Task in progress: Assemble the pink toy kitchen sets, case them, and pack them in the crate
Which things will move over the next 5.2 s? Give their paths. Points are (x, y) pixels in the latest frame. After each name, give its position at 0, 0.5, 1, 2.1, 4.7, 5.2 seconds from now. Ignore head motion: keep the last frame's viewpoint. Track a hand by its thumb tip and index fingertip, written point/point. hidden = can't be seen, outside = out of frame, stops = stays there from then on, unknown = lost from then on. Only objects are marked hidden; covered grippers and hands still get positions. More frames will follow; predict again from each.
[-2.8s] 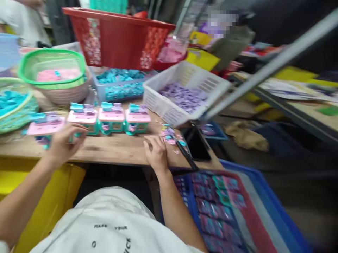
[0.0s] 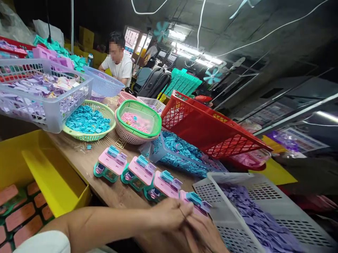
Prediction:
left hand: (196, 205)/(187, 221) (99, 113)/(100, 115) (91, 113)/(93, 112) (92, 115)/(92, 115) (93, 109)/(93, 111) unknown

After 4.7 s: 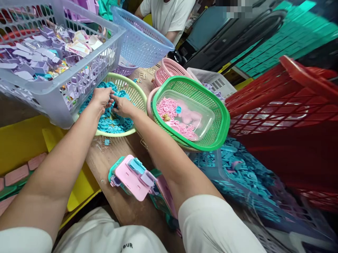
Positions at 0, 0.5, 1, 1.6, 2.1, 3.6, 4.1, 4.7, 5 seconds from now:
right hand: (113, 109)/(110, 104) (112, 115)/(110, 110) (116, 124)/(115, 118) (110, 121)/(106, 117) (109, 116)/(106, 114) outside outside outside outside

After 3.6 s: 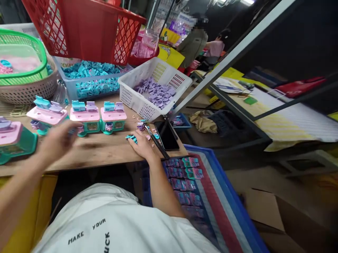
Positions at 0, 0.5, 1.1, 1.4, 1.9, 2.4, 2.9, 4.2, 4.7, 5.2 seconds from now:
blue oval plastic piece: hidden hidden (115, 134) (114, 127) hidden hidden hidden (122, 111) stops
left hand: (91, 136)/(94, 132) (108, 145)/(106, 133) (106, 139)/(107, 134) (113, 127)/(112, 128) (122, 111)/(121, 112) (122, 112)/(122, 113) (124, 120)/(125, 117) (117, 122)/(122, 116) (117, 122)/(122, 111) (105, 124)/(114, 119)
right hand: (129, 139)/(128, 137) (125, 137)/(123, 134) (115, 136)/(115, 135) (115, 129)/(111, 124) (123, 113)/(121, 111) (128, 120)/(128, 120) (128, 132)/(128, 131) (125, 112)/(120, 113) (125, 113)/(119, 115) (119, 127)/(117, 124)

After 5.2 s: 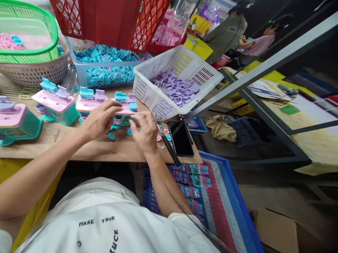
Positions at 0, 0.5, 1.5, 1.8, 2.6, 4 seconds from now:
left hand: (112, 116)/(123, 111) (98, 110)/(101, 110) (95, 112)/(100, 110) (99, 118)/(101, 108) (109, 120)/(116, 110) (101, 110)/(109, 109)
right hand: (128, 120)/(125, 118) (104, 111)/(101, 111) (104, 110)/(96, 109) (115, 115)/(110, 113) (114, 111)/(110, 115) (107, 107)/(107, 108)

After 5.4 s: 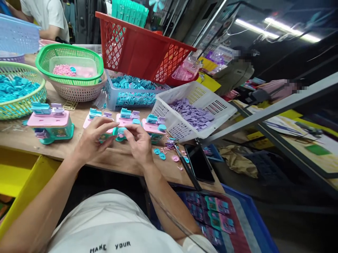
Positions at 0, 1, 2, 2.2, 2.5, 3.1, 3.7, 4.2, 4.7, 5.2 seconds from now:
pink and teal toy kitchen set: (98, 122) (100, 127) (100, 123) (101, 121) (101, 124) (101, 123) (100, 127) stops
blue oval plastic piece: (121, 131) (137, 123) stops
blue oval plastic piece: hidden (115, 131) (106, 125) (106, 124) (106, 126) (109, 123) (107, 126) stops
blue oval plastic piece: (157, 151) (157, 151) (157, 151) (157, 151) (157, 151) (155, 150) (129, 153) hidden hidden hidden
left hand: (113, 134)/(118, 123) (104, 127)/(108, 126) (103, 129)/(109, 123) (104, 132)/(109, 123) (103, 133)/(108, 124) (105, 136)/(110, 123) (133, 159)/(133, 145) (110, 127)/(112, 127) (105, 124)/(110, 122) (104, 126)/(108, 124)
right hand: (124, 131)/(122, 129) (108, 127)/(106, 129) (107, 133)/(104, 125) (109, 134)/(104, 126) (113, 135)/(105, 127) (153, 150)/(152, 146) (134, 146)/(130, 145) (114, 128)/(109, 126) (110, 123)/(106, 122) (111, 126)/(106, 125)

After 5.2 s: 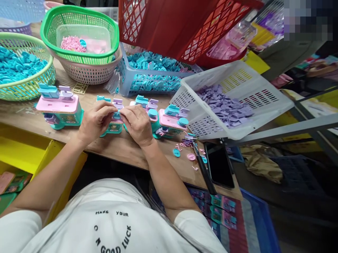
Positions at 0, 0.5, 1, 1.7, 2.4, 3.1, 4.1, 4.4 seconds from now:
pink and teal toy kitchen set: (59, 108) (59, 108) (59, 108) (59, 108) (64, 113) (66, 112) (66, 110) (63, 111)
blue oval plastic piece: (176, 153) (176, 153) (175, 154) (87, 130) hidden hidden hidden hidden
left hand: (113, 114)/(118, 112) (115, 119)/(118, 115) (151, 141)/(153, 140) (90, 126)/(87, 124) (60, 107)/(68, 110) (57, 108)/(67, 107) (61, 111)/(68, 109) (59, 113)/(67, 109)
right hand: (120, 114)/(116, 112) (116, 117)/(113, 114) (173, 152)/(170, 149) (80, 128)/(79, 126) (64, 110)/(64, 108) (64, 104)/(68, 106) (65, 103)/(68, 106) (63, 102)/(65, 105)

